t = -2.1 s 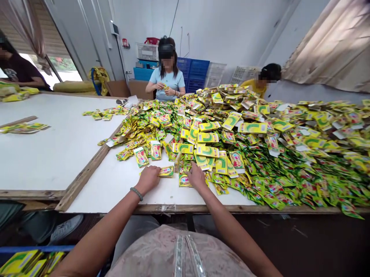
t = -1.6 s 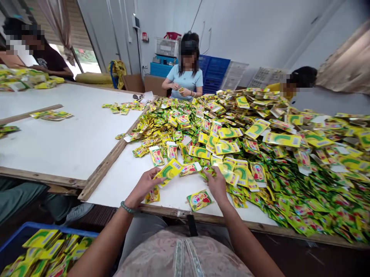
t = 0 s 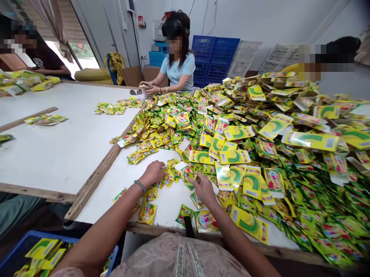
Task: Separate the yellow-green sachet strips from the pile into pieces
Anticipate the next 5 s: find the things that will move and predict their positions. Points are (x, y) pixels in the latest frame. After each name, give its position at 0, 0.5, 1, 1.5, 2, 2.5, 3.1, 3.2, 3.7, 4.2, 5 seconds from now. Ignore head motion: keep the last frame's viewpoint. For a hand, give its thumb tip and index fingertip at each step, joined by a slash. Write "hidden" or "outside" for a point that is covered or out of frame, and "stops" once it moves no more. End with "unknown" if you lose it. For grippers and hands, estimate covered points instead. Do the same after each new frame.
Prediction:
yellow printed carton: (136, 187) (136, 187) (136, 187) (136, 187) (136, 187) (136, 187) (136, 187) (136, 187) (152, 182) (161, 199) (159, 211)
small yellow sachet: hidden hidden (164, 179) (170, 186) (162, 189) (157, 193) (171, 185) (170, 185) (171, 172) (174, 182) hidden
small green sachet: (189, 177) (187, 177) (186, 175) (187, 180) (172, 185) (166, 189) (179, 184) (179, 184) (180, 170) (179, 177) hidden
left hand: (167, 173)/(165, 166) (170, 181)/(167, 175) (167, 172)/(164, 174) (169, 180)/(165, 182) (165, 188)/(160, 184) (158, 190)/(154, 190) (162, 190)/(157, 186) (151, 188)/(141, 174) (157, 190)/(149, 176) (163, 194)/(158, 189) (165, 201)/(167, 189)
right hand: (190, 178)/(193, 181) (187, 179)/(187, 177) (185, 180)/(183, 175) (186, 183)/(186, 180) (170, 185)/(171, 179) (162, 189)/(165, 183) (176, 183)/(179, 178) (176, 183)/(179, 176) (175, 169)/(177, 169) (173, 179)/(172, 175) (170, 192)/(172, 186)

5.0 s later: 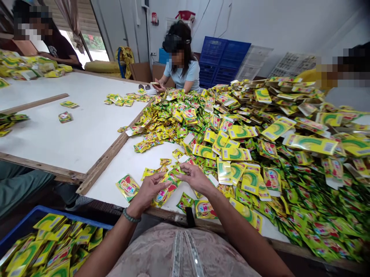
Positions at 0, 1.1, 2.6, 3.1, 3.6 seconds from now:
yellow printed carton: (165, 190) (164, 194) (73, 135) stops
small yellow sachet: hidden hidden (168, 176) (170, 186) (169, 182)
left hand: (171, 183)/(172, 174) (169, 185)/(169, 176) (167, 175)/(165, 169) (171, 184)/(173, 179) (145, 179)/(142, 172)
right hand: (177, 176)/(178, 172) (179, 180)/(178, 170) (183, 178)/(184, 177) (177, 181)/(172, 181) (172, 180)/(172, 175)

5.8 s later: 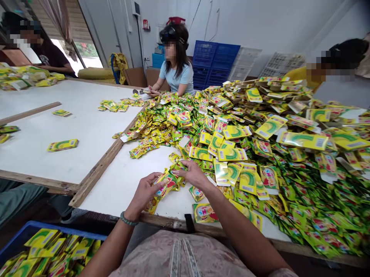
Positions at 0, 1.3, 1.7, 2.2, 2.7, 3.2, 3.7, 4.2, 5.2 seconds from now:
yellow printed carton: (166, 184) (163, 197) (119, 158) (84, 133) stops
yellow printed carton: hidden hidden hidden (196, 173) (196, 173) (196, 173) (196, 173) (196, 173) (185, 193)
small yellow sachet: hidden hidden hidden hidden (162, 160) (173, 174) (185, 169) (185, 170) (186, 173)
small green sachet: hidden hidden hidden hidden (189, 161) (182, 172) (192, 169) (196, 172) (193, 171)
left hand: (166, 183)/(165, 177) (168, 191)/(170, 181) (131, 158)/(125, 152) (174, 155)/(169, 152) (168, 162)/(163, 162) (173, 172)/(173, 172) (190, 171)/(183, 169) (191, 168)/(186, 176) (187, 186)/(182, 179)
right hand: (173, 170)/(177, 169) (166, 185)/(167, 184) (188, 171)/(186, 165) (192, 163)/(190, 159) (190, 163)/(193, 165) (179, 172)/(181, 172) (187, 169)/(186, 166) (196, 175)/(196, 169) (190, 174)/(187, 167)

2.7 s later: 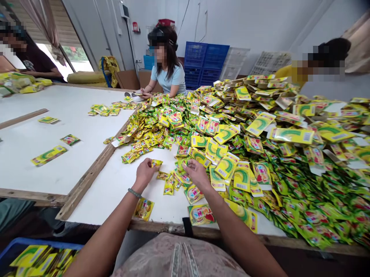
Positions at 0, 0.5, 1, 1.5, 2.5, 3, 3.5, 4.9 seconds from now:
yellow printed carton: (183, 176) (183, 176) (183, 176) (183, 176) (175, 200) (175, 212) (178, 209) (175, 210)
small yellow sachet: (156, 164) (165, 178) (177, 172) (180, 172) (179, 176) (174, 183) hidden hidden
small green sachet: (183, 163) (175, 175) (185, 171) (190, 174) (186, 173) (179, 183) hidden hidden
left hand: (162, 165)/(156, 165) (165, 176)/(166, 176) (183, 173)/(176, 172) (185, 171)/(180, 179) (180, 189)/(176, 182) (183, 204)/(180, 190) unknown
right hand: (183, 165)/(187, 166) (172, 176)/(174, 176) (179, 172)/(179, 169) (190, 176)/(190, 171) (183, 176)/(180, 169) (175, 190)/(174, 182) (183, 188)/(178, 183) (181, 195)/(176, 190)

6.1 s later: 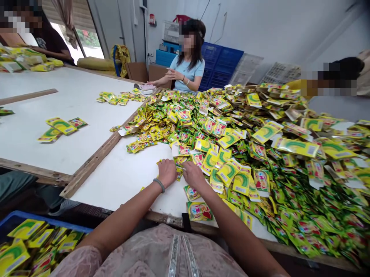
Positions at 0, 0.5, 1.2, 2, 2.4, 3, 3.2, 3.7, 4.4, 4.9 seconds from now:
yellow printed carton: hidden hidden (177, 155) (172, 157) (162, 179) (171, 184) (171, 185) (169, 186) (170, 187) (164, 190)
small yellow sachet: (163, 168) (164, 170) (171, 180) (185, 178) (177, 180) (184, 174) (184, 173) hidden hidden hidden
small green sachet: hidden (183, 164) (180, 179) (193, 176) (183, 182) (191, 172) (189, 170) (184, 170) hidden hidden
left hand: (179, 172)/(173, 166) (167, 169)/(163, 164) (177, 178)/(173, 175) (172, 159)/(166, 153) (162, 171)/(167, 177) (176, 180)/(176, 178) (177, 182)/(178, 178) (176, 182)/(177, 179) (178, 182)/(179, 176) (173, 181)/(172, 178)
right hand: (184, 169)/(181, 165) (185, 165)/(184, 164) (176, 177)/(173, 176) (189, 176)/(187, 168) (185, 184)/(177, 180) (186, 172)/(183, 171) (184, 172)/(184, 171) (179, 172)/(180, 170) (183, 173)/(182, 177) (174, 173)/(170, 169)

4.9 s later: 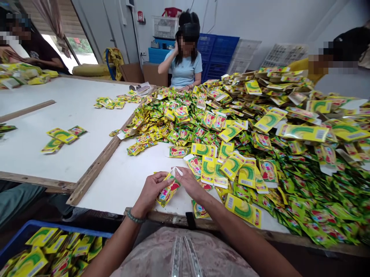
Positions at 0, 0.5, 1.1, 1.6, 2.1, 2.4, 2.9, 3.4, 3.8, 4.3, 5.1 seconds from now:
yellow printed carton: (168, 189) (121, 168) (69, 146) stops
yellow printed carton: (200, 209) (200, 209) (200, 209) (200, 209) (200, 209) (200, 209) (200, 209) (208, 206) (190, 192) (173, 194) (168, 191)
small yellow sachet: hidden hidden (150, 152) (138, 165) (167, 181) (171, 188) (172, 191) (228, 203) (204, 189) (184, 183) hidden
small green sachet: hidden hidden (165, 153) (169, 166) (177, 177) (183, 181) (182, 187) (235, 206) (214, 189) (192, 179) hidden
right hand: (176, 172)/(172, 169) (175, 146)/(172, 145) (164, 156)/(165, 146) (167, 164)/(167, 160) (174, 176)/(174, 171) (183, 179)/(183, 176) (181, 187)/(179, 183) (229, 203)/(225, 198) (212, 188)/(209, 181) (187, 180)/(187, 179) (179, 177)/(180, 180)

